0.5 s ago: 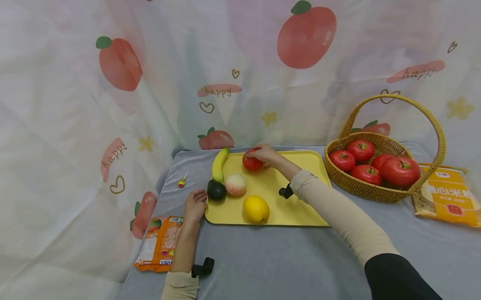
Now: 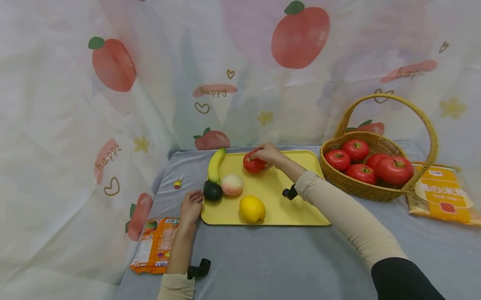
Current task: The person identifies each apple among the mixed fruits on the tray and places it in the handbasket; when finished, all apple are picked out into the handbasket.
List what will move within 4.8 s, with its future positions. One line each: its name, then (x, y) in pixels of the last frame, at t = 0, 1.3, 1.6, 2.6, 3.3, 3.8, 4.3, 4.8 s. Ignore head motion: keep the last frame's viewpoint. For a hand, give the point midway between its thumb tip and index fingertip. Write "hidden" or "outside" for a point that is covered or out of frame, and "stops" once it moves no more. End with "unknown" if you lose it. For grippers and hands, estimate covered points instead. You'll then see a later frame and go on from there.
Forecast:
red apple: (254, 163) (262, 159) (267, 157) (278, 155) (285, 154) (291, 153) (298, 153) (303, 153)
right hand: (259, 156) (271, 151) (277, 149) (288, 147) (294, 146) (301, 146) (307, 145) (313, 144)

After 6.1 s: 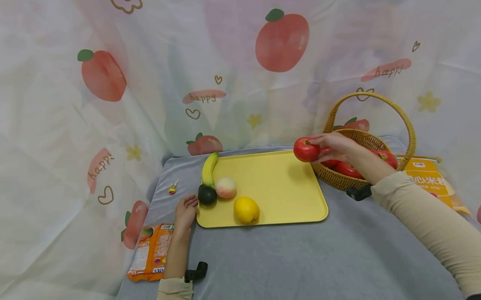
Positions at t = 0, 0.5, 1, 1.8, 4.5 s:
red apple: (306, 149) (312, 148) (319, 146) (333, 146) (350, 150)
right hand: (316, 141) (323, 138) (331, 136) (346, 136) unknown

